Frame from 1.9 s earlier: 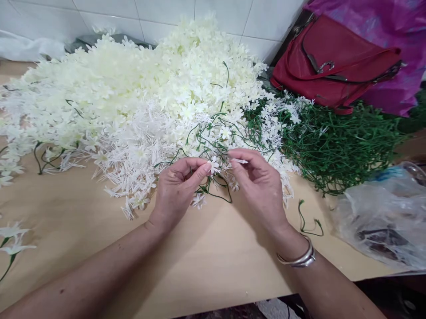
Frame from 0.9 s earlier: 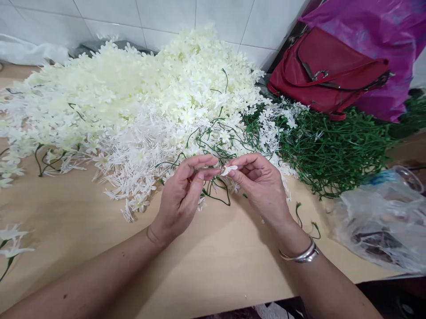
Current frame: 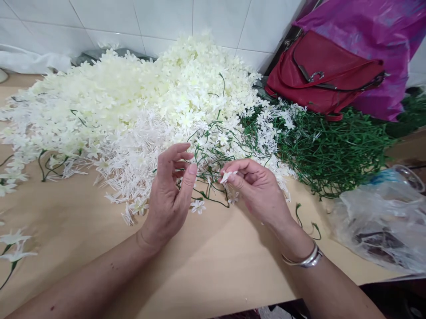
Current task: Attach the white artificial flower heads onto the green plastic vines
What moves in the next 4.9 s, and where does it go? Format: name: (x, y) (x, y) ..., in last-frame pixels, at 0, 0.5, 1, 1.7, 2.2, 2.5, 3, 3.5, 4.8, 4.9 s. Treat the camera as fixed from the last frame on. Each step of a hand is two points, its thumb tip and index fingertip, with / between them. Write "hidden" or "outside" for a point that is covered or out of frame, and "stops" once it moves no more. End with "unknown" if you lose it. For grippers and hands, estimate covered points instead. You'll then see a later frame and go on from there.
green plastic vine: (198, 180) (217, 182) (210, 177) (213, 181) (214, 183) (214, 183) (215, 180) (216, 182) (96, 190) (112, 214)
white flower head: (228, 176) (244, 197) (226, 179) (221, 182) (221, 182) (220, 182) (222, 180) (222, 183) (76, 202) (63, 225)
left hand: (196, 168)/(190, 145) (208, 186)/(225, 170) (207, 174)/(209, 178) (215, 178)/(214, 183) (214, 178)/(214, 186) (213, 180)/(213, 185) (213, 177)/(216, 184) (214, 180)/(216, 188) (165, 142)/(193, 148) (171, 144)/(197, 155)
right hand: (225, 174)/(227, 175) (245, 192)/(244, 190) (224, 178)/(225, 175) (218, 181)/(221, 180) (216, 180)/(218, 180) (213, 181)/(219, 183) (216, 178)/(220, 176) (216, 182)/(220, 181) (233, 169)/(232, 170) (219, 187)/(222, 184)

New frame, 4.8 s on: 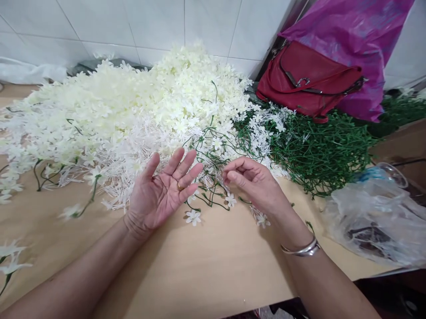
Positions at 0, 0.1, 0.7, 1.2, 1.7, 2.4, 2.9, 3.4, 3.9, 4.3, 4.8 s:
green plastic vine: (91, 198) (108, 222) stops
white flower head: (71, 212) (57, 235) stops
green plastic vine: hidden hidden (224, 165) (198, 172) (184, 177) (183, 188) (214, 251) (235, 215) (215, 216) (200, 188) (196, 185)
white flower head: hidden hidden hidden hidden hidden hidden (257, 168) (268, 174) (263, 218) (237, 162) (239, 172)
left hand: (160, 149)/(186, 153) (165, 151)/(191, 160) (192, 177)/(196, 169) (195, 173)/(201, 169) (184, 167)/(191, 157) (184, 168)/(194, 167) (228, 237)/(238, 242) (239, 209)/(253, 211) (228, 204)/(235, 209) (210, 174)/(220, 177) (207, 173)/(212, 169)
right hand: (226, 172)/(225, 173) (213, 190)/(216, 187) (244, 158)/(243, 164) (217, 184)/(212, 188) (222, 177)/(219, 181) (205, 179)/(200, 177) (241, 158)/(241, 161) (252, 170)/(247, 170) (269, 216)/(260, 213) (236, 162)/(229, 161) (242, 169)/(239, 169)

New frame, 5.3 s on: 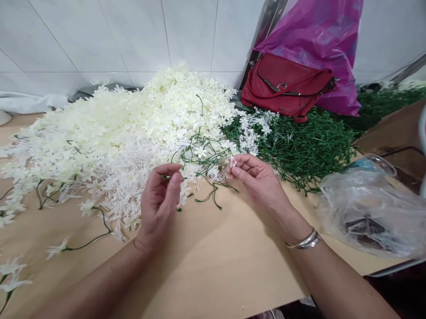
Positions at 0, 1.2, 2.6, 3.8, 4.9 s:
green plastic vine: (174, 191) (176, 191) (190, 225) (188, 225) (186, 197)
white flower head: (232, 163) (222, 181) (208, 186) (214, 190) (213, 189)
left hand: (178, 173)/(181, 169) (184, 185)/(185, 189) (203, 191)/(205, 191) (205, 194)/(210, 197) (206, 197)/(210, 191)
right hand: (232, 169)/(232, 165) (218, 192)/(226, 184) (212, 188)/(214, 196) (211, 191)/(214, 185) (214, 191)/(215, 195)

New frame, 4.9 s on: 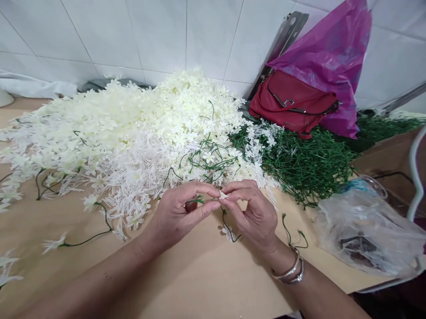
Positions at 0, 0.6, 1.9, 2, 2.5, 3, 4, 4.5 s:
green plastic vine: (195, 201) (184, 215) (196, 220) (197, 221) (197, 224) (196, 226) (198, 223) (198, 229)
white flower head: (223, 196) (216, 244) (222, 203) (221, 201) (219, 205) (217, 202) (216, 198) (214, 204)
left hand: (216, 203)/(220, 197) (192, 189)/(194, 190) (209, 199)/(212, 201) (209, 200)/(212, 201) (212, 203)/(212, 208) (210, 203)/(209, 208) (211, 200)/(212, 204) (211, 205)/(212, 211)
right hand: (222, 197)/(225, 202) (213, 241)/(222, 247) (220, 199)/(221, 198) (221, 198)/(222, 198) (218, 202)/(221, 203) (214, 199)/(216, 204) (218, 198)/(216, 196) (213, 202)/(219, 206)

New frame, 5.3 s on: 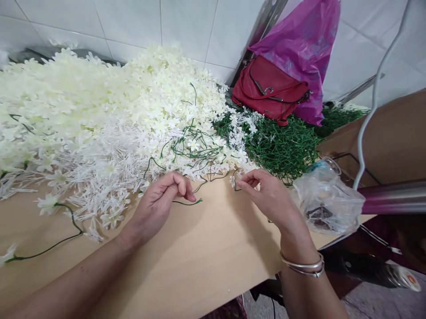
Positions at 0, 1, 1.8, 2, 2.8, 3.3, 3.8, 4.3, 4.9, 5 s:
green plastic vine: (183, 202) (174, 196) (162, 187) (161, 187) (174, 194) (176, 193) (175, 193) (175, 190) (171, 183) (171, 182)
white flower head: (235, 181) (197, 182) (179, 173) (179, 173) (193, 179) (194, 174) (196, 177) (199, 176) (199, 182) (198, 183)
left hand: (182, 183)/(182, 192) (189, 188)/(200, 182) (177, 175)/(176, 175) (175, 173)/(175, 169) (188, 180)/(191, 180) (189, 178)/(191, 178) (190, 180)/(191, 180) (190, 180)/(193, 180) (175, 165)/(177, 164) (175, 166)/(178, 162)
right hand: (240, 181)/(242, 185) (199, 198)/(189, 197) (194, 180)/(190, 181) (202, 178)/(196, 182) (199, 179)/(194, 182) (195, 179)/(193, 181) (200, 179)/(196, 181) (200, 178)/(199, 173) (198, 179)/(200, 182) (197, 180)/(199, 183)

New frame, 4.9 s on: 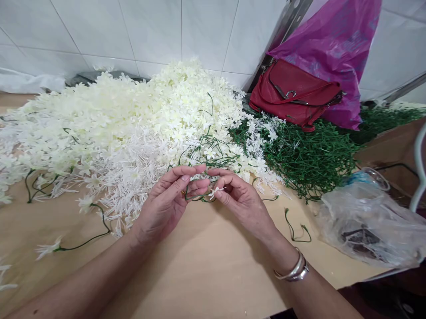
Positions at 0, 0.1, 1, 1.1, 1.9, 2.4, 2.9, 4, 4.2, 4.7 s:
green plastic vine: (188, 191) (187, 191) (203, 215) (196, 217) (198, 214) (200, 215) (200, 213) (205, 212) stops
white flower head: hidden hidden (231, 226) (215, 234) (221, 216) (219, 214) (217, 216) (224, 210) stops
white flower head: (214, 192) (214, 193) (242, 195) (232, 190) (220, 189) (213, 191) (213, 188) (217, 189) (216, 189) (211, 191)
left hand: (191, 175)/(193, 173) (191, 175)/(194, 172) (208, 191)/(218, 191) (208, 191)/(215, 189) (211, 191)/(211, 192) (209, 190)/(209, 193) (212, 190)/(210, 186) (213, 189)/(211, 194) stops
right hand: (213, 189)/(216, 192) (213, 190)/(215, 192) (240, 193)/(242, 193) (233, 189)/(233, 190) (219, 188)/(219, 188) (212, 190)/(215, 192) (213, 188)/(216, 189) (214, 190)/(217, 190) (214, 189)/(216, 188) (212, 193)/(216, 192)

